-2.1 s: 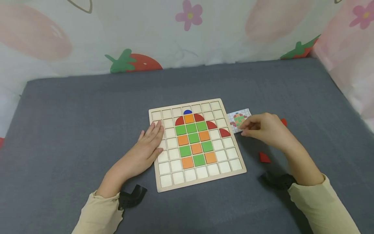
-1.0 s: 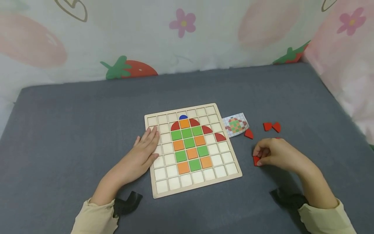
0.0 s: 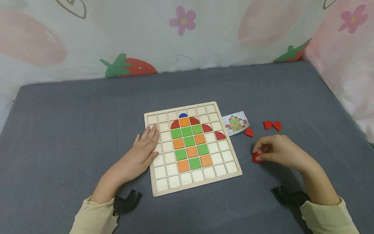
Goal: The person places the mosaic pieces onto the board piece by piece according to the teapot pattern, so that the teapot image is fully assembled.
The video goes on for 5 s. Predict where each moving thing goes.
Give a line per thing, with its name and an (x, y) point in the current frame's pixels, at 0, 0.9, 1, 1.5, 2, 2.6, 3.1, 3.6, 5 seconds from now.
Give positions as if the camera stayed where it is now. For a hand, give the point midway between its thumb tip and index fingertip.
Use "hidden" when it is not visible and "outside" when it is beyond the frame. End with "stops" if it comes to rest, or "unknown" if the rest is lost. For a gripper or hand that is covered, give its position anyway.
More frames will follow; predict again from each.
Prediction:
red quarter-circle mosaic piece: (257, 158) (238, 149) (235, 148) (224, 144) stops
right hand: (248, 154) (233, 144) (231, 143) (222, 140) (220, 141) (220, 142) (227, 140) (259, 130) (247, 133)

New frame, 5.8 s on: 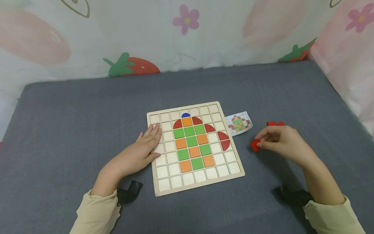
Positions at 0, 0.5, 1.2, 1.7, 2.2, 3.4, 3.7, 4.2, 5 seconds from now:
red quarter-circle mosaic piece: (255, 145) (232, 155) (220, 156) stops
red quarter-circle mosaic piece: (285, 141) (285, 141) (285, 141) (285, 141) (285, 141) (285, 141) (285, 141) (283, 140) (277, 141)
right hand: (249, 142) (229, 151) (219, 152) (216, 153) (217, 154) (255, 143) (274, 140) (275, 139) (271, 140)

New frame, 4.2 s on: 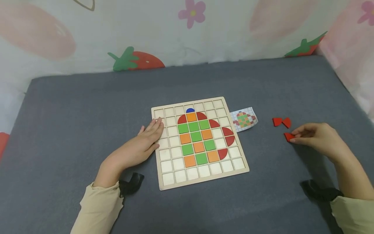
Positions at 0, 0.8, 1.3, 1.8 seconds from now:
red quarter-circle mosaic piece: (289, 137) (283, 138) (267, 142) (216, 140)
right hand: (281, 135) (276, 137) (261, 140) (219, 139)

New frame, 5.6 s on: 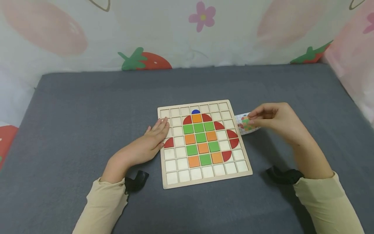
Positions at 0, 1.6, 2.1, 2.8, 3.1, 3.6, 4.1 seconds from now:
red quarter-circle mosaic piece: hidden (291, 127) (288, 126) (288, 126) (290, 123) (286, 118) (276, 117)

